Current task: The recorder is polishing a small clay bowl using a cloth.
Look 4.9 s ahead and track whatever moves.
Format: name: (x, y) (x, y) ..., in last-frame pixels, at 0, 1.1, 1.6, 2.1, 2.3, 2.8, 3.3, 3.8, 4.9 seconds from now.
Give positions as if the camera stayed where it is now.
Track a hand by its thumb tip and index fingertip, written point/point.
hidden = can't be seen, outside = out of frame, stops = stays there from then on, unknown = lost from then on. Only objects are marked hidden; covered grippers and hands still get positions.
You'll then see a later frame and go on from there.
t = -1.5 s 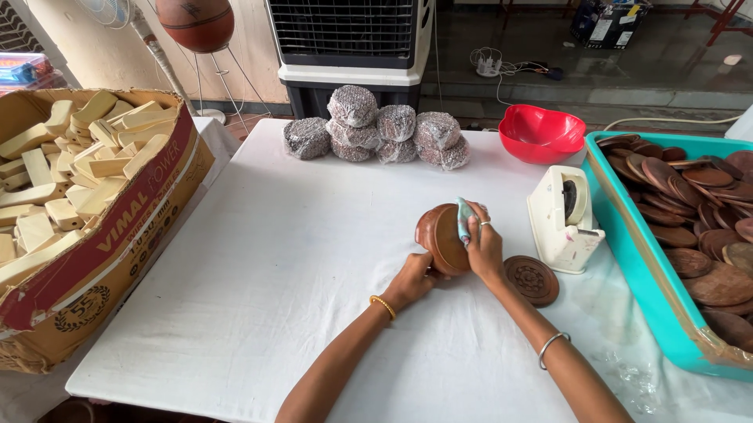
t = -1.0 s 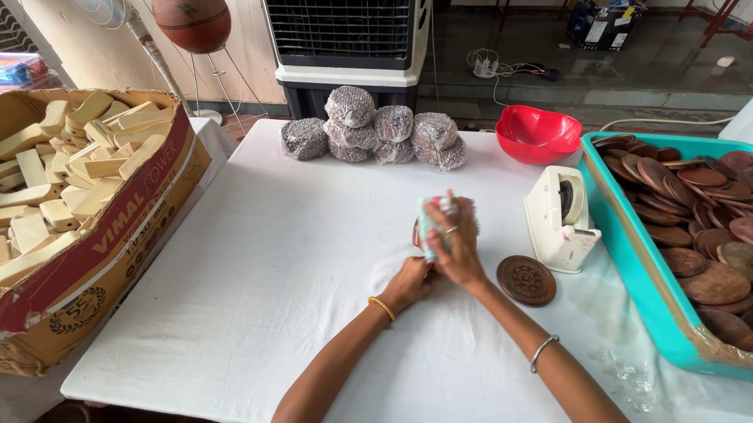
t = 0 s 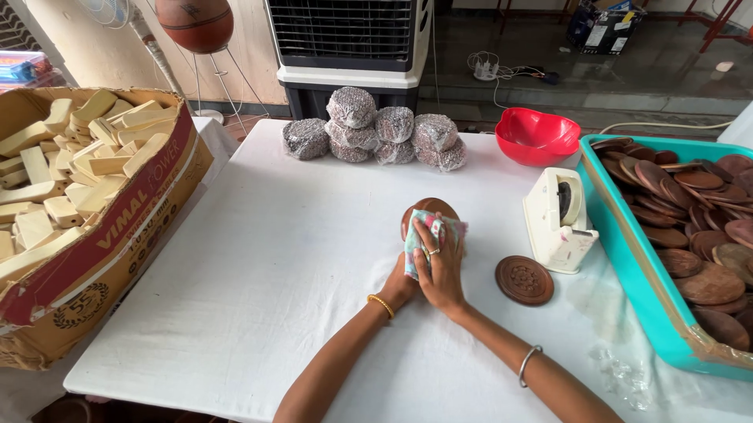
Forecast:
small brown clay bowl: (429, 226) (450, 247) (450, 248) (457, 241) (450, 245) (425, 244) (440, 253) (435, 248) (442, 249)
light blue and pink patterned cloth: (431, 239) (461, 211) (450, 216) (483, 220) (474, 221) (434, 231) (455, 239) (459, 239) (444, 263)
left hand: (435, 259)/(436, 235) (432, 276)/(439, 270) (432, 276)/(437, 271) (421, 265)/(432, 251) (407, 244)/(417, 223) (404, 225)/(407, 234) (431, 243)/(422, 241) (427, 238)/(419, 238) (430, 255)/(429, 250)
right hand: (416, 250)/(418, 221) (468, 213)/(451, 204) (449, 221)/(438, 215) (489, 204)/(474, 210) (480, 202)/(467, 216) (426, 247)/(427, 221) (455, 225)/(456, 244) (453, 244)/(455, 227) (433, 260)/(444, 261)

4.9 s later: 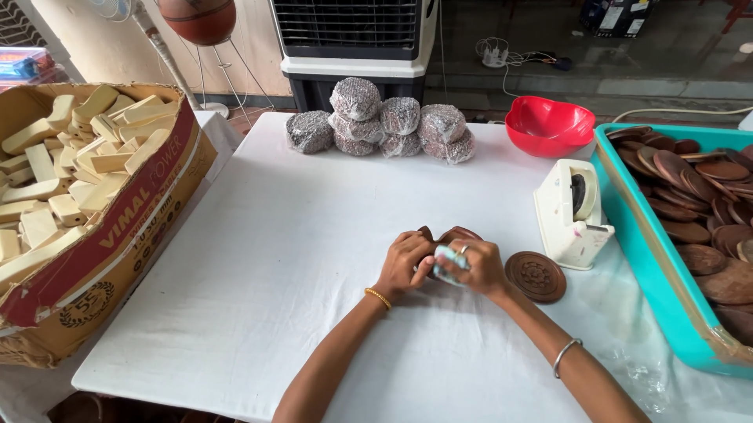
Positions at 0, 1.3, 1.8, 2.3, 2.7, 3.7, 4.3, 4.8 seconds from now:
small brown clay bowl: (447, 249) (450, 260) (442, 255) (424, 256) (431, 257) (441, 259) (444, 257) (447, 255)
light blue and pink patterned cloth: (449, 262) (458, 258) (467, 243) (438, 236) (460, 241) (457, 241) (450, 246) (456, 237)
left hand: (436, 255)/(435, 250) (434, 241)/(426, 255) (418, 235)/(413, 253) (402, 230)/(405, 250) (404, 236)/(405, 256) (450, 276)/(433, 262) (439, 274)/(435, 258) (436, 271)/(435, 259)
right hand: (439, 259)/(450, 260) (444, 255)/(452, 243) (473, 225)/(456, 237) (444, 228)/(438, 221) (473, 236)/(460, 223) (448, 247)/(449, 234) (418, 263)/(424, 241) (432, 240)/(440, 219)

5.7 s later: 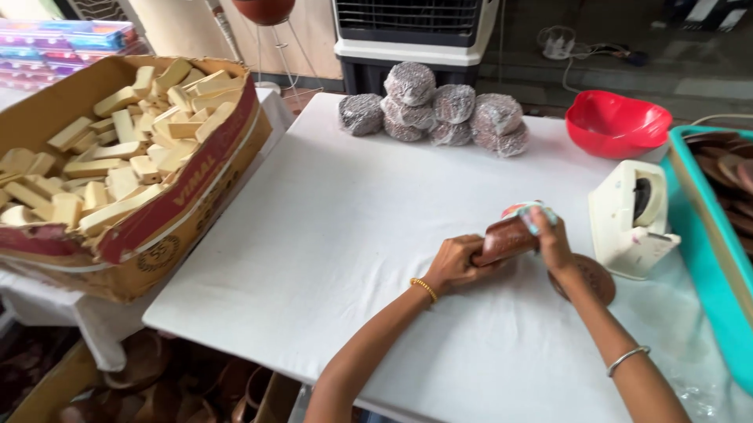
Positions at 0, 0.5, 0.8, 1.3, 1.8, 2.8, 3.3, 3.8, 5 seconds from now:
small brown clay bowl: (507, 240) (487, 227) (489, 228) (485, 215) (502, 233) (501, 234) (502, 234) (478, 210) (484, 223)
light blue and pink patterned cloth: (532, 215) (495, 204) (494, 210) (494, 216) (509, 216) (510, 211) (527, 208) (487, 220) (479, 228)
left hand: (498, 265)/(493, 253) (492, 250)/(488, 240) (501, 260)/(498, 240) (493, 251)/(488, 223) (502, 273)/(490, 265) (499, 274)/(496, 268) (508, 284)/(506, 252) (489, 245)/(481, 214) (500, 269)/(499, 244)
right hand: (534, 209)/(515, 212) (479, 245)/(474, 223) (489, 231)/(481, 220) (482, 240)/(478, 236) (510, 207)/(508, 200) (509, 212)/(505, 198) (529, 197)/(529, 192) (461, 237)/(454, 216) (487, 237)/(476, 226)

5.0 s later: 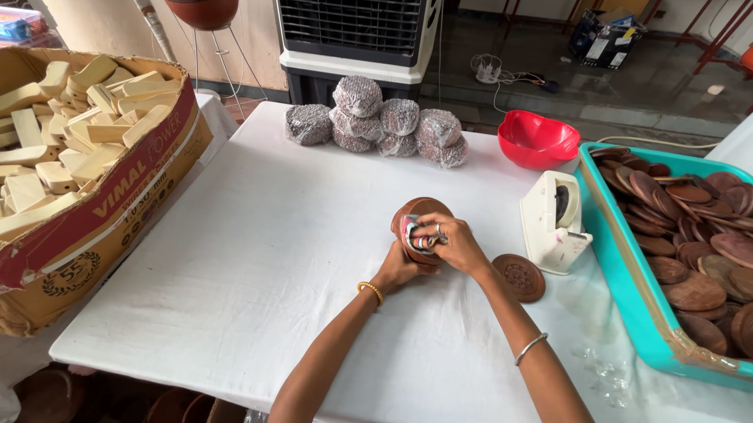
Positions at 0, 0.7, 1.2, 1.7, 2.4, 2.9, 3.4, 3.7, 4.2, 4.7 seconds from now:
small brown clay bowl: (421, 229) (418, 232) (411, 228) (414, 231) (438, 236) (465, 255) (452, 254) (424, 246) (444, 258) (452, 259)
light blue and pink patterned cloth: (416, 234) (455, 246) (435, 246) (432, 232) (450, 229) (481, 231) (459, 221) (440, 228) (455, 241) (464, 238)
left hand: (437, 273)/(436, 249) (436, 271)/(432, 249) (422, 249)/(417, 230) (429, 262)/(428, 243) (430, 278)/(446, 260) (434, 277)/(446, 274) (454, 286)/(446, 278) (446, 279)/(441, 267) (440, 283)/(444, 272) (434, 289)/(451, 257)
right hand: (424, 243)/(414, 232) (448, 223)/(448, 221) (402, 253)/(407, 229) (437, 245)/(429, 225) (419, 253)/(414, 240) (480, 210)/(469, 221) (466, 205)/(455, 218) (401, 244)/(404, 221) (435, 230)/(444, 236) (462, 216)/(446, 227)

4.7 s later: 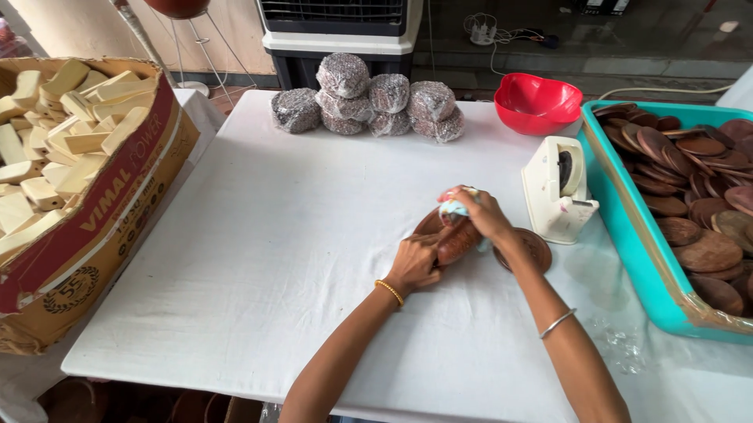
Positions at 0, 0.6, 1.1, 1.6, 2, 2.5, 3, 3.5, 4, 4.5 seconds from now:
small brown clay bowl: (448, 234) (416, 212) (442, 243) (443, 242) (444, 242) (435, 231) (438, 223) (424, 228) (437, 240) (440, 242)
light blue and pink patterned cloth: (458, 211) (418, 212) (433, 229) (452, 215) (446, 222) (451, 205) (480, 217) (431, 212) (467, 244) (441, 269)
left hand: (432, 265)/(447, 232) (426, 240)/(423, 217) (437, 255)/(448, 250) (433, 255)/(431, 244) (442, 256)/(432, 257) (446, 249)/(433, 235) (442, 246)/(431, 234) (430, 245)/(421, 232) (429, 265)/(439, 249) (441, 263)/(435, 251)
right hand: (454, 189)/(439, 202) (389, 230)/(387, 217) (432, 213)/(437, 212) (400, 251)/(410, 222) (427, 218)/(439, 221) (447, 206)/(442, 204) (474, 192)/(483, 198) (431, 213)/(423, 196) (453, 214)/(453, 224) (419, 243)/(435, 239)

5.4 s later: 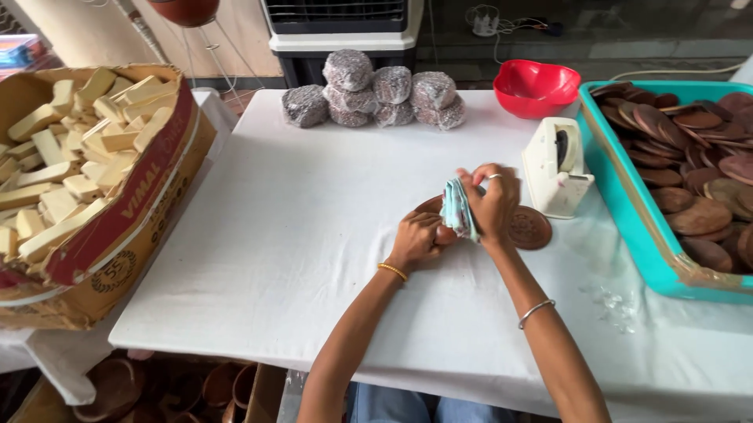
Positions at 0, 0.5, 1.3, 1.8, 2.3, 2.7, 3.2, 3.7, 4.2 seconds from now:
small brown clay bowl: (442, 219) (434, 221) (427, 190) (435, 204) (419, 209) (418, 204) (421, 192) (404, 204) (401, 199)
light blue and pink patterned cloth: (458, 210) (435, 216) (401, 208) (449, 175) (421, 181) (415, 182) (447, 176) (416, 185) (417, 178)
left hand: (437, 243)/(443, 221) (436, 235)/(429, 226) (420, 225)/(423, 216) (430, 229)/(424, 225) (427, 228)/(417, 224) (430, 222)/(417, 226) (425, 205)/(408, 181) (426, 216)/(392, 182) (415, 209)/(384, 183)
right hand: (454, 177)/(478, 182) (430, 202)/(429, 196) (381, 213)/(394, 198) (429, 158)/(435, 185) (380, 191)/(401, 193) (398, 180)/(413, 182) (443, 151)/(436, 171) (405, 164)/(416, 187) (422, 164)/(430, 191)

